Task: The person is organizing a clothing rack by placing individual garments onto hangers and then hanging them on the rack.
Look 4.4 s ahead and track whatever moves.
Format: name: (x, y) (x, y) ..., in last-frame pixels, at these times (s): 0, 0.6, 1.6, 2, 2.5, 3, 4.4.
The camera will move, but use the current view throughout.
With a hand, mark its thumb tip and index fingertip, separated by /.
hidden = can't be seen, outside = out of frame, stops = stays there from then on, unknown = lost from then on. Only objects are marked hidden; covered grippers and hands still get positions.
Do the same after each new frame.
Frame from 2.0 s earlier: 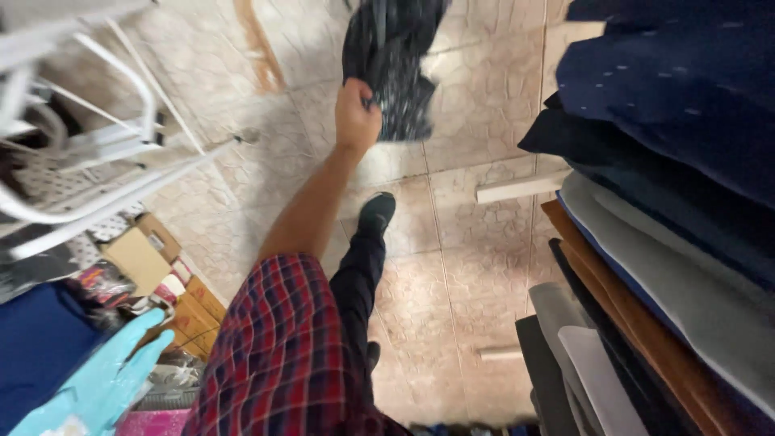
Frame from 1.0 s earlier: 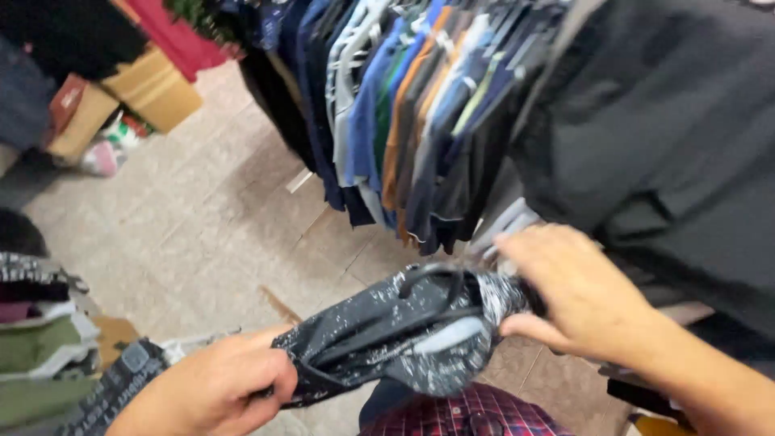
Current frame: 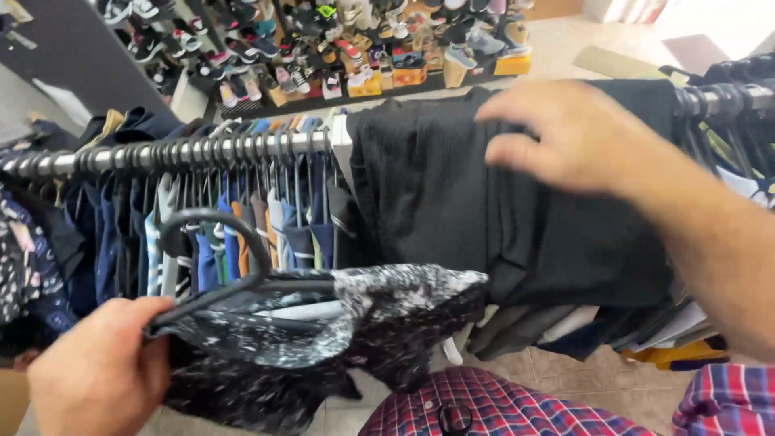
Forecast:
black-and-white speckled shorts on hanger: (321, 333) (249, 219) (252, 187) stops
plain black shorts: (509, 206) (506, 193) (530, 198) (535, 242) (568, 232) (585, 248) (566, 231)
grey plastic hanger: hidden hidden (621, 78) (540, 206) (555, 227) (530, 231) (516, 289)
small metal pin: hidden hidden hidden (571, 218) (571, 218) hidden (555, 268)
left hand: (165, 338)/(171, 297) (168, 128)/(170, 115) (282, 105)/(257, 42) (500, 222)/(513, 188) (546, 233)/(540, 227) (544, 249)/(554, 232) (528, 285)/(545, 273)
right hand: (493, 158)/(488, 117) (536, 84)/(547, 79) (701, 90)/(697, 84) (619, 222)/(616, 223) (599, 248)/(635, 244) (600, 233)/(597, 214) (566, 266)/(568, 259)

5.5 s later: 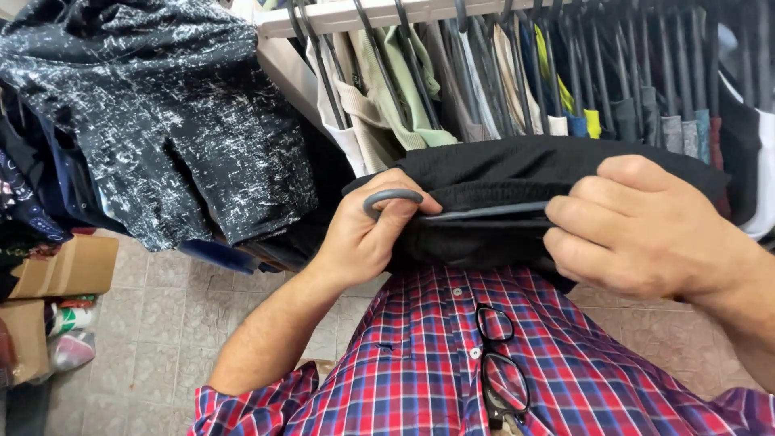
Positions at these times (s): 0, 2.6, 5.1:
plain black shorts: (509, 200) (494, 230) (460, 232)
grey plastic hanger: (454, 213) (641, 149) (595, 272)
left hand: (410, 197)/(435, 210) (489, 172)/(465, 46) (417, 228)/(410, 224)
right hand: (549, 240)/(558, 237) (754, 217)/(730, 219) (707, 185)/(691, 164)

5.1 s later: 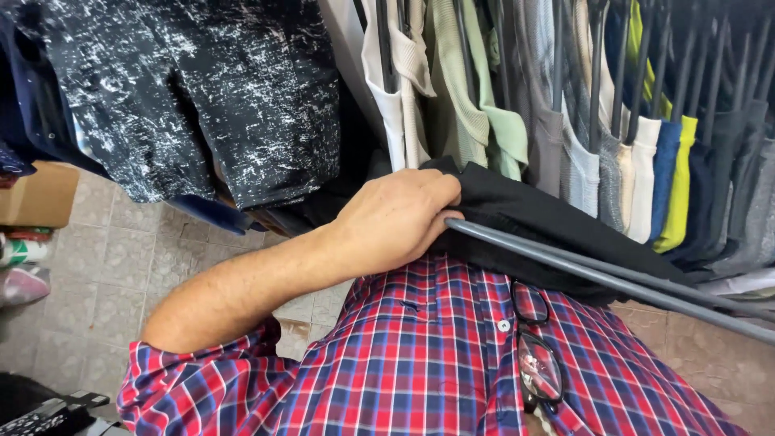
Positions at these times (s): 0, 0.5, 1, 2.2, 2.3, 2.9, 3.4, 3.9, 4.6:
plain black shorts: (521, 230) (565, 238) (581, 228) (577, 220) (549, 203) (577, 238) (580, 260) (536, 259) (564, 211)
grey plastic hanger: (618, 279) (639, 271) (606, 262) (594, 165) (608, 144) (480, 146) (475, 261) (458, 318) (441, 286)
small metal pin: hidden hidden hidden hidden hidden (718, 280) (629, 253) (601, 244) (560, 231)
left hand: (459, 215)/(449, 208) (492, 192)/(484, 194) (494, 191)/(477, 186) (534, 138)/(511, 118) (534, 116)/(504, 101) (458, 147)/(437, 134) (464, 295)/(473, 227) (504, 299)/(478, 275) (501, 245)/(489, 240)

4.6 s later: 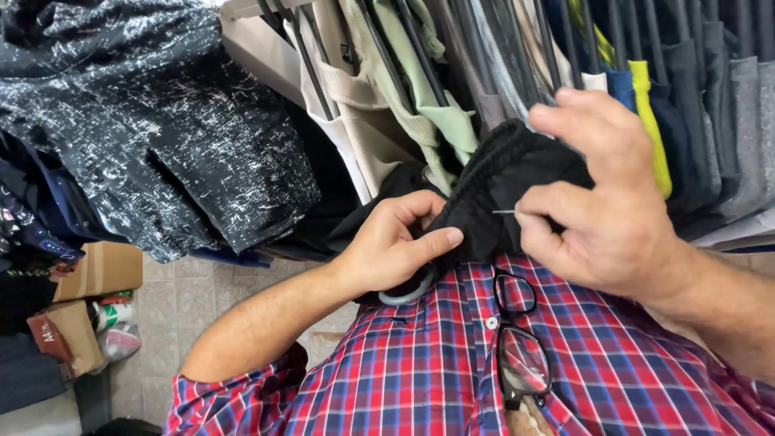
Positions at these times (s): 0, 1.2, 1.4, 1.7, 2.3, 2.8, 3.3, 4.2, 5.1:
plain black shorts: (490, 194) (483, 202) (478, 203) (476, 204) (477, 207) (477, 199) (476, 204) (482, 200) (485, 202)
small metal pin: (505, 212) (477, 228) (471, 233) (470, 232) (480, 236) hidden hidden hidden hidden
left hand: (460, 236)/(450, 233) (457, 235)/(451, 223) (457, 236)/(454, 222) (453, 238)/(456, 220) (457, 242)/(459, 219) (464, 241)/(451, 228) (465, 248)/(454, 233) (460, 242)/(466, 229) (464, 241)/(468, 231)
right hand: (520, 202)/(521, 205) (483, 214)/(487, 224) (479, 219)/(479, 228) (474, 225)/(476, 224) (486, 226)/(487, 227) (488, 216)/(484, 225) (481, 217)/(481, 224) (486, 222)/(478, 209) (490, 251)/(477, 219)

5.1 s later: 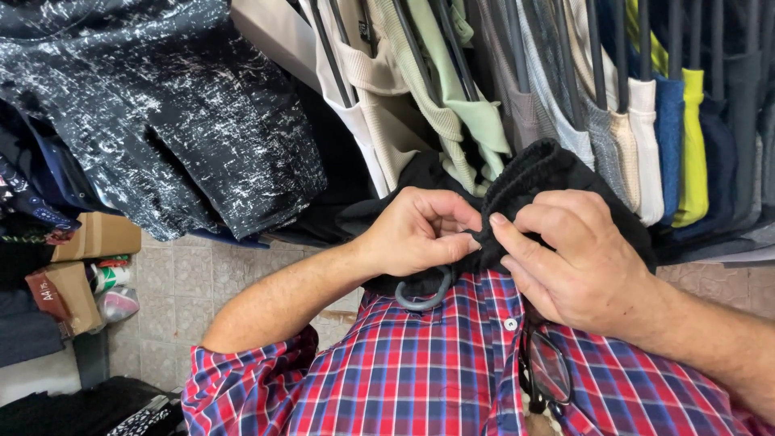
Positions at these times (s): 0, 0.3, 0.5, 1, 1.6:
plain black shorts: (506, 203) (506, 200) (506, 200) (496, 228) (470, 240)
grey plastic hanger: (424, 288) (422, 283) (421, 284) (421, 283) (433, 258)
left hand: (478, 242)/(484, 232) (477, 235)/(480, 225) (475, 239)/(480, 227) (476, 240)/(482, 223) (398, 320)/(410, 242)
right hand: (506, 256)/(497, 222) (505, 251)/(497, 218) (504, 256)/(500, 220) (530, 253)/(502, 202) (596, 209)/(570, 193)

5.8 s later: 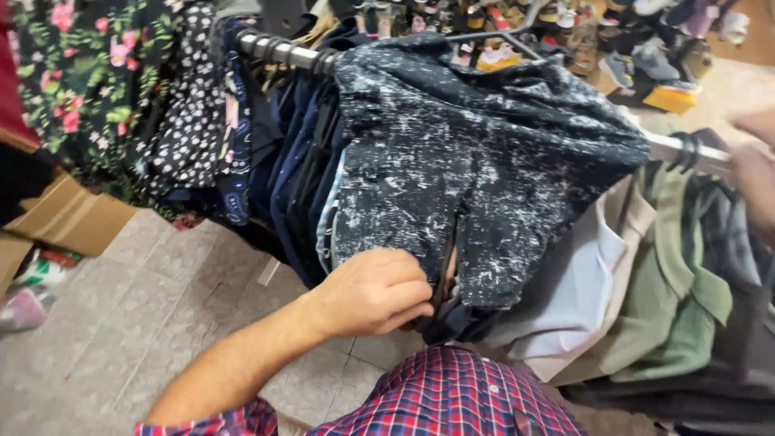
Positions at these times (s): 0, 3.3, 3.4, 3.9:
left hand: (435, 308)/(424, 294) (157, 330)/(150, 322) (144, 323)/(140, 317) (53, 247)/(72, 251)

